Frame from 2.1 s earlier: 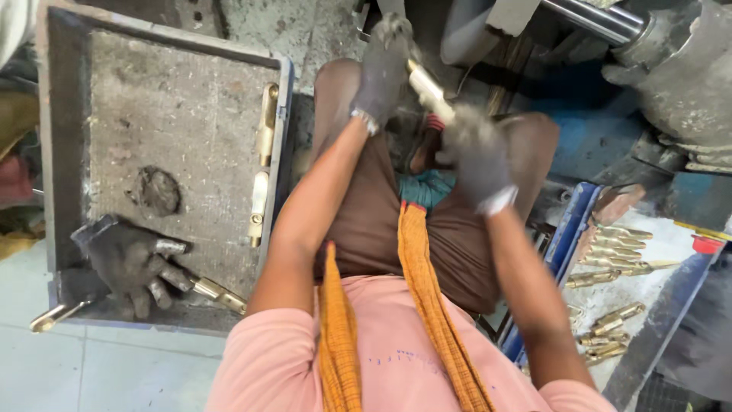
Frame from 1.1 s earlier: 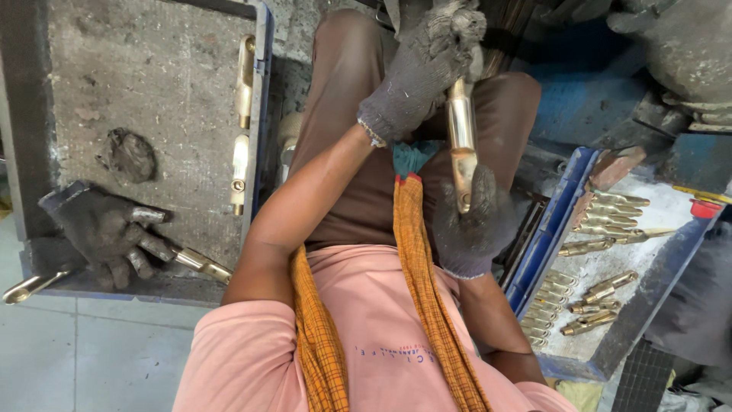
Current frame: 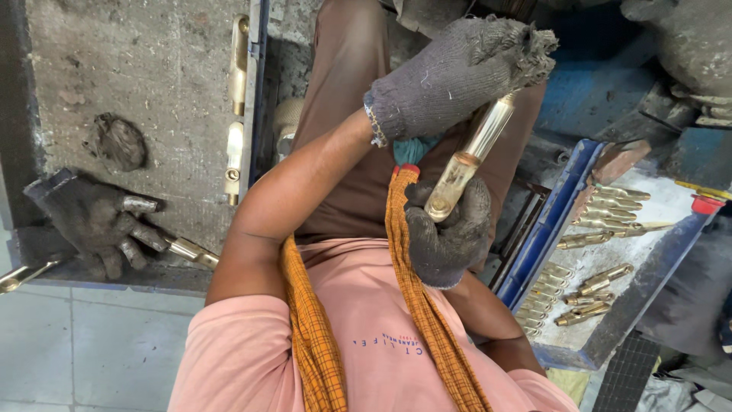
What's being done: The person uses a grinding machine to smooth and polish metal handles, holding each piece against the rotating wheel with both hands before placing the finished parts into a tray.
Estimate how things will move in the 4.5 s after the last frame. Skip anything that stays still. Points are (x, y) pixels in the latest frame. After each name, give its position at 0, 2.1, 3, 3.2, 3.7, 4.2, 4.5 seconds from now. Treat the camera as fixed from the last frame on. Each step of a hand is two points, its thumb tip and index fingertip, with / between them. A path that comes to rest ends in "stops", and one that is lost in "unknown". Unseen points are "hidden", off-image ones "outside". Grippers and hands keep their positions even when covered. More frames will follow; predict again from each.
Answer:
brass handle: (472, 154) (468, 70) (441, 34) (443, 31) (448, 93) (473, 124) (469, 87)
left hand: (529, 73)/(537, 56) (441, 10)/(454, 25) (419, 7)/(440, 15) (421, 11)/(438, 23) (463, 22)/(467, 36) (487, 80)/(500, 51) (448, 22)/(468, 43)
right hand: (419, 209)/(462, 175) (468, 117)/(475, 100) (445, 23)/(446, 37) (448, 20)/(446, 38) (413, 139)/(439, 127) (429, 173)/(446, 168) (451, 133)/(465, 123)

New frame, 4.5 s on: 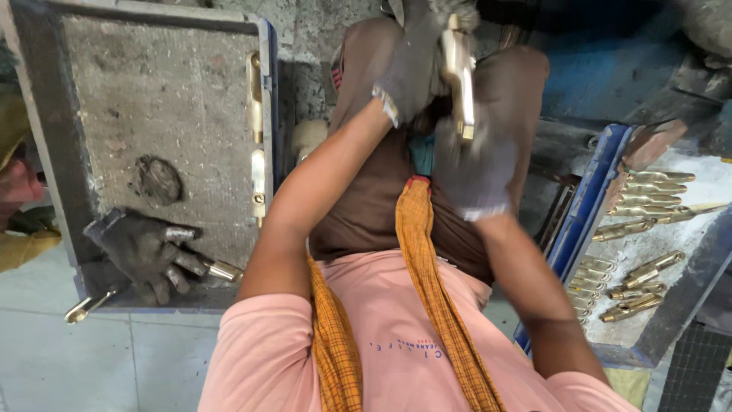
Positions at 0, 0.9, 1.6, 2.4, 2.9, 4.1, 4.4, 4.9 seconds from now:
brass handle: (461, 78) (435, 29) (437, 73) (442, 46) (436, 37) (435, 100) (447, 100) (430, 20)
left hand: (436, 21)/(458, 38) (416, 11)/(435, 19) (401, 25)/(422, 31) (427, 9)/(442, 23) outside/(434, 11) (444, 41)/(453, 55) (455, 42)/(467, 48) outside/(425, 9)
right hand: (444, 123)/(456, 112) (424, 21)/(426, 33) (447, 116)/(452, 97) (456, 69)/(432, 59) (441, 23)/(423, 21) (411, 160)/(408, 125) (430, 152)/(420, 125) (437, 21)/(419, 15)

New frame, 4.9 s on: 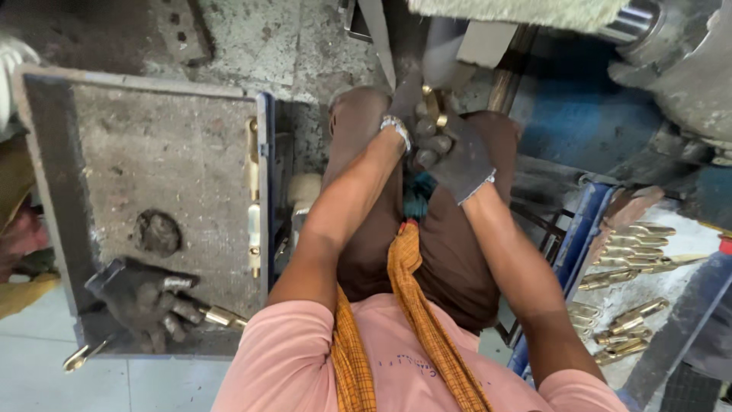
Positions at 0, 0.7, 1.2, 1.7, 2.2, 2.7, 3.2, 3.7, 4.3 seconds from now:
brass handle: (433, 104) (427, 104) (463, 160) (441, 107) (439, 135) (426, 90) (424, 89) (411, 87) (429, 92)
left hand: (415, 69)/(430, 88) (410, 78)/(423, 86) (416, 139)/(430, 140) (413, 108)/(424, 124) (400, 124)/(407, 119) (385, 72)/(389, 80) (383, 55)/(388, 81) (374, 55)/(386, 78) (388, 59)/(395, 75)
right hand: (440, 116)/(424, 110) (431, 139)/(424, 128) (508, 159)/(512, 149) (486, 54)/(488, 50) (481, 134)/(477, 124) (473, 80)/(453, 96) (477, 67)/(451, 87) (447, 90)/(440, 99) (485, 75)/(454, 97)

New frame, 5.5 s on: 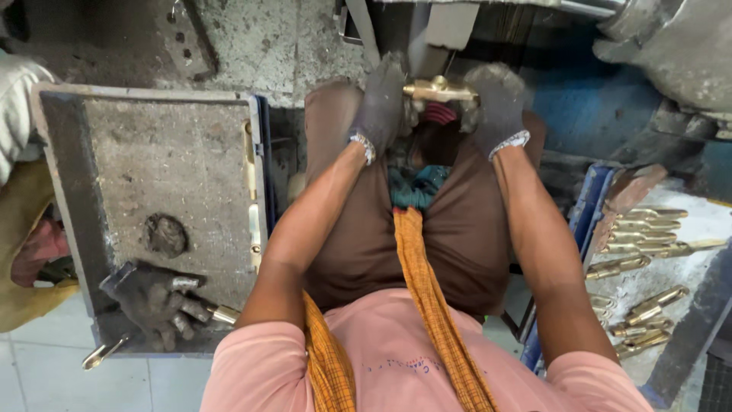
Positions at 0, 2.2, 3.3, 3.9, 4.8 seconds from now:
brass handle: (439, 92) (418, 68) (441, 111) (435, 93) (439, 96)
left hand: (397, 62)/(407, 66) (381, 49)/(388, 56) (434, 85)/(436, 92) (414, 100)/(419, 96) (416, 107)/(419, 101)
right hand: (478, 74)/(474, 79) (460, 60)/(452, 66) (429, 148)/(427, 130) (417, 109)/(417, 110) (413, 101)/(416, 99)

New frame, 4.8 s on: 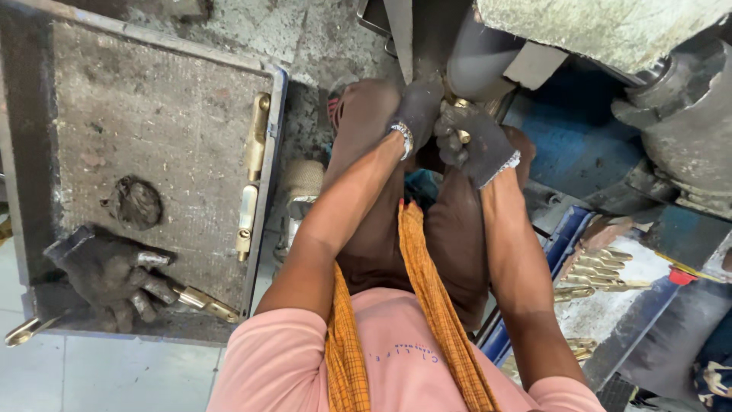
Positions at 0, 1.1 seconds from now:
brass handle: (460, 112) (455, 176)
left hand: (427, 115)/(429, 109) (453, 152)/(464, 137)
right hand: (448, 116)/(449, 114) (428, 211)/(435, 188)

